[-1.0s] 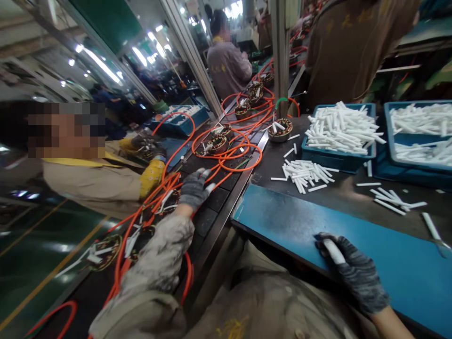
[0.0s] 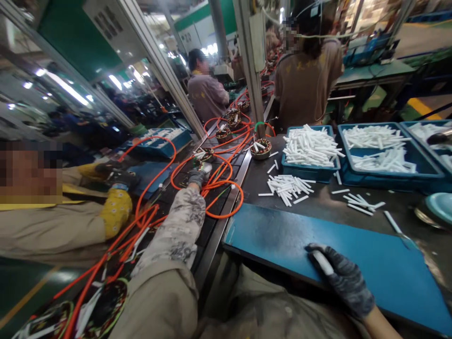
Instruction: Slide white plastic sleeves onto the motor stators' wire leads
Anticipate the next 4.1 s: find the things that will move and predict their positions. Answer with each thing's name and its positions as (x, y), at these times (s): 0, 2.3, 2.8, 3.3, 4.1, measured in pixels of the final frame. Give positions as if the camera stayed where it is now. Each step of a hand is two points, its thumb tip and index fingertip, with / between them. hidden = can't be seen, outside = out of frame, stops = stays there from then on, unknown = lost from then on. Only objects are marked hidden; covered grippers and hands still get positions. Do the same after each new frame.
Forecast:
motor stator with orange cable: (191, 174) (297, 235) (297, 233) (299, 232) (302, 242)
left hand: (214, 171)/(205, 169) (282, 223)/(297, 213) (288, 214)/(292, 205) (293, 209)/(293, 204) (303, 226)/(293, 222)
right hand: (314, 254)/(308, 248) (309, 253)/(302, 233) (281, 241)/(276, 223) (273, 230)/(265, 227) (308, 230)/(316, 248)

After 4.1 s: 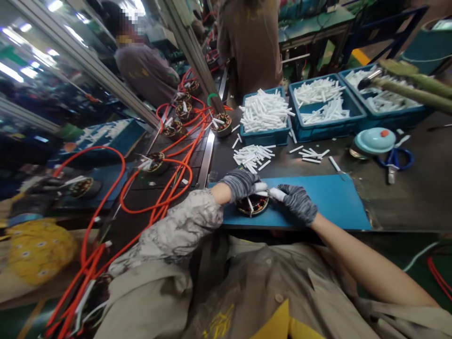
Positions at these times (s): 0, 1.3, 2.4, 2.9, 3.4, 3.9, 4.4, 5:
left hand: (265, 188)/(258, 186) (248, 196)/(247, 205) (259, 196)/(262, 182) (249, 203)/(257, 184) (255, 206)/(261, 192) (257, 175)/(257, 167) (250, 212)/(260, 204) (255, 210)/(258, 195)
right hand: (268, 189)/(277, 202) (248, 202)/(251, 202) (274, 208)/(267, 201) (257, 205)/(253, 206) (255, 204)/(254, 204) (272, 196)/(270, 187) (270, 205)/(274, 220) (319, 168)/(320, 170)

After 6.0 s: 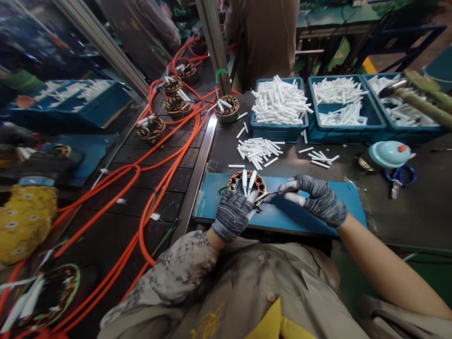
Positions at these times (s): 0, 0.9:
white plastic sleeve: (287, 188) (273, 196)
right hand: (286, 195)/(279, 190) (267, 203)/(265, 200)

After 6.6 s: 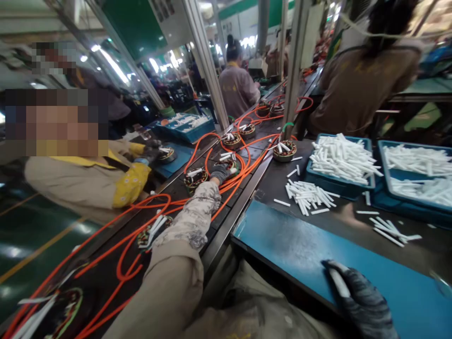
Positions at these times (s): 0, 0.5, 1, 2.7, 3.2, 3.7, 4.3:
motor stator with orange cable: hidden (261, 224) (272, 227) (295, 247) (294, 255) (302, 236) (297, 237)
right hand: (333, 275)/(327, 263) (332, 271)/(326, 261) (265, 249)/(265, 229) (301, 275)/(300, 252) (304, 280)/(303, 262) (321, 255)/(315, 230) (315, 252)/(302, 230)

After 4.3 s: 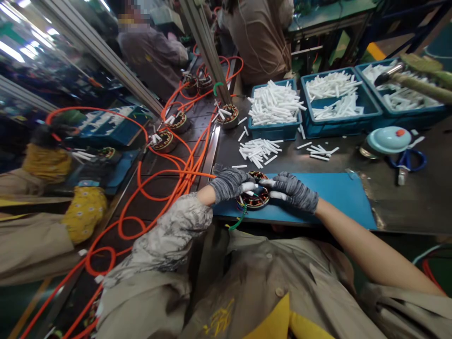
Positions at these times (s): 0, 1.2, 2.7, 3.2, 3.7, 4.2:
left hand: (256, 186)/(253, 186) (265, 200)/(254, 197) (266, 201)/(271, 186) (255, 197)/(264, 187) (256, 192)/(266, 176) (275, 200)/(278, 187)
right hand: (269, 195)/(257, 183) (271, 196)/(265, 186) (269, 204)/(275, 196) (264, 199)/(253, 192) (262, 195)/(260, 196) (278, 193)/(279, 189)

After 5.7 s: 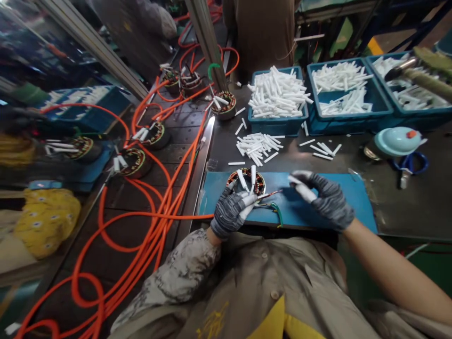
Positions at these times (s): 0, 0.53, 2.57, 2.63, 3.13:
motor stator with orange cable: (246, 186) (246, 186) hidden (77, 260) hidden
white plastic sleeve: (295, 181) (264, 198) hidden hidden hidden
right hand: (299, 181)/(295, 172) (271, 202)/(268, 197) (297, 193)/(293, 190) stops

